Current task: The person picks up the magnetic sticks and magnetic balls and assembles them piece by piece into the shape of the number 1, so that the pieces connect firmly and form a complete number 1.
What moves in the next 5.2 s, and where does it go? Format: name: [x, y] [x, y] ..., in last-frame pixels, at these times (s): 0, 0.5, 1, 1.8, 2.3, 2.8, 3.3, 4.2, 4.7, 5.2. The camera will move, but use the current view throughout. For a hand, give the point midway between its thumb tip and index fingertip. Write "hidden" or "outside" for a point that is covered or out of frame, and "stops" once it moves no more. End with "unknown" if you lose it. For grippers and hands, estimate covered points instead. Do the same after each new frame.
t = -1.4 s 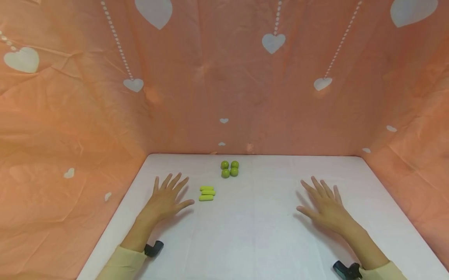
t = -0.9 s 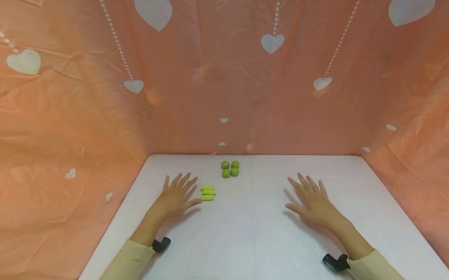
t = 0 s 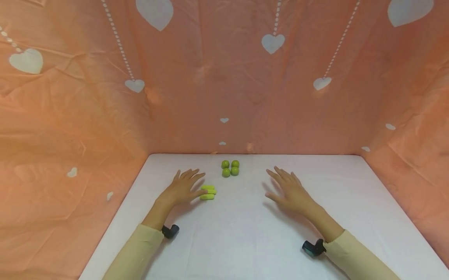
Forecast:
green magnetic ball: [235, 171] [235, 171] [235, 171] [235, 171] [235, 171] [235, 171] [235, 171] [239, 170] [248, 170] [254, 173]
lime magnetic stick: [208, 187] [208, 187] [208, 187] [208, 187] [208, 187] [209, 187] [210, 186] [212, 181] [218, 180] [225, 183]
left hand: [202, 182] [205, 181] [206, 180] [206, 185] [205, 187] [205, 187] [205, 186] [210, 182] [216, 182] [222, 183]
right hand: [265, 183] [253, 179] [245, 175] [237, 173] [236, 171] [235, 172] [234, 171] [238, 171] [246, 172] [253, 175]

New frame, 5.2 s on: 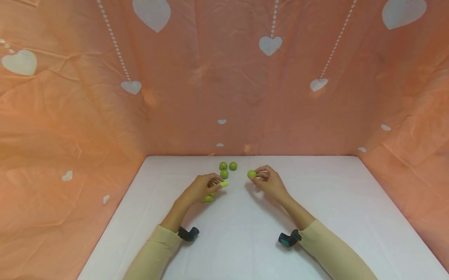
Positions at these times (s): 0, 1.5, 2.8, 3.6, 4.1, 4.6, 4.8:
green magnetic ball: [252, 174] [256, 185] [255, 189] stops
lime magnetic stick: [223, 184] [240, 192] [245, 196] [248, 198] stops
left hand: [220, 185] [236, 194] [237, 195] [224, 183] [221, 175] stops
right hand: [251, 176] [254, 187] stops

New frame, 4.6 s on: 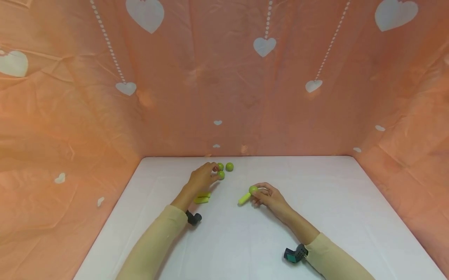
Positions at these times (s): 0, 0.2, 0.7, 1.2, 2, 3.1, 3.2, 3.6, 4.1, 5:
green magnetic ball: [221, 175] [221, 175] [221, 175] [221, 177] [225, 181] [231, 196] [231, 197] [232, 201] stops
left hand: [218, 174] [219, 174] [219, 174] [219, 177] [224, 183] [229, 198] [230, 199] [231, 203] stops

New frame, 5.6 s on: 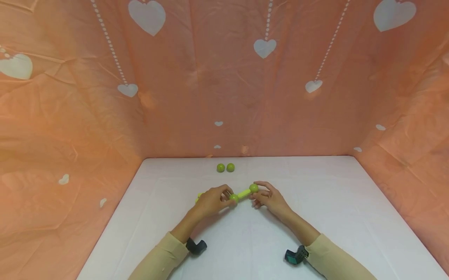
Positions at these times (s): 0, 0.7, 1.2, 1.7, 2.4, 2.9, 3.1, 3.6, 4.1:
green magnetic ball: [234, 198] [237, 196] [239, 197] [241, 197] [243, 198] [244, 198] stops
lime magnetic stick: [244, 194] [246, 193] [249, 194] [250, 196] [252, 195] stops
left hand: [232, 200] [234, 197] [236, 197] [238, 198] [235, 195] [221, 189] [216, 188] [210, 189] [206, 190]
right hand: [251, 189] [247, 192] [244, 195] stops

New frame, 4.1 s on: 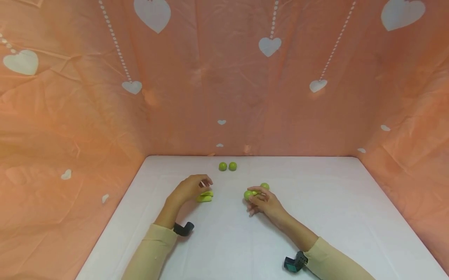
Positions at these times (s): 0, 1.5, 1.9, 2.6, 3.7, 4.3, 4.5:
lime magnetic stick: [206, 194] [208, 194] [209, 194] [213, 189] [228, 197] [235, 201] [236, 200]
left hand: [208, 188] [205, 194] [205, 193] [211, 192] [226, 200] [231, 204] [232, 204]

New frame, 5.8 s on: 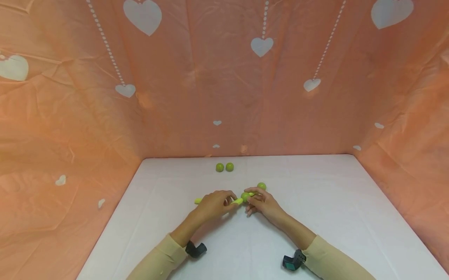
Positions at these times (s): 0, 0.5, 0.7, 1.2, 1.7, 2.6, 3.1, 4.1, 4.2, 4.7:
left hand: [234, 204] [235, 203] [234, 200] [225, 187] [218, 175] [218, 167] stops

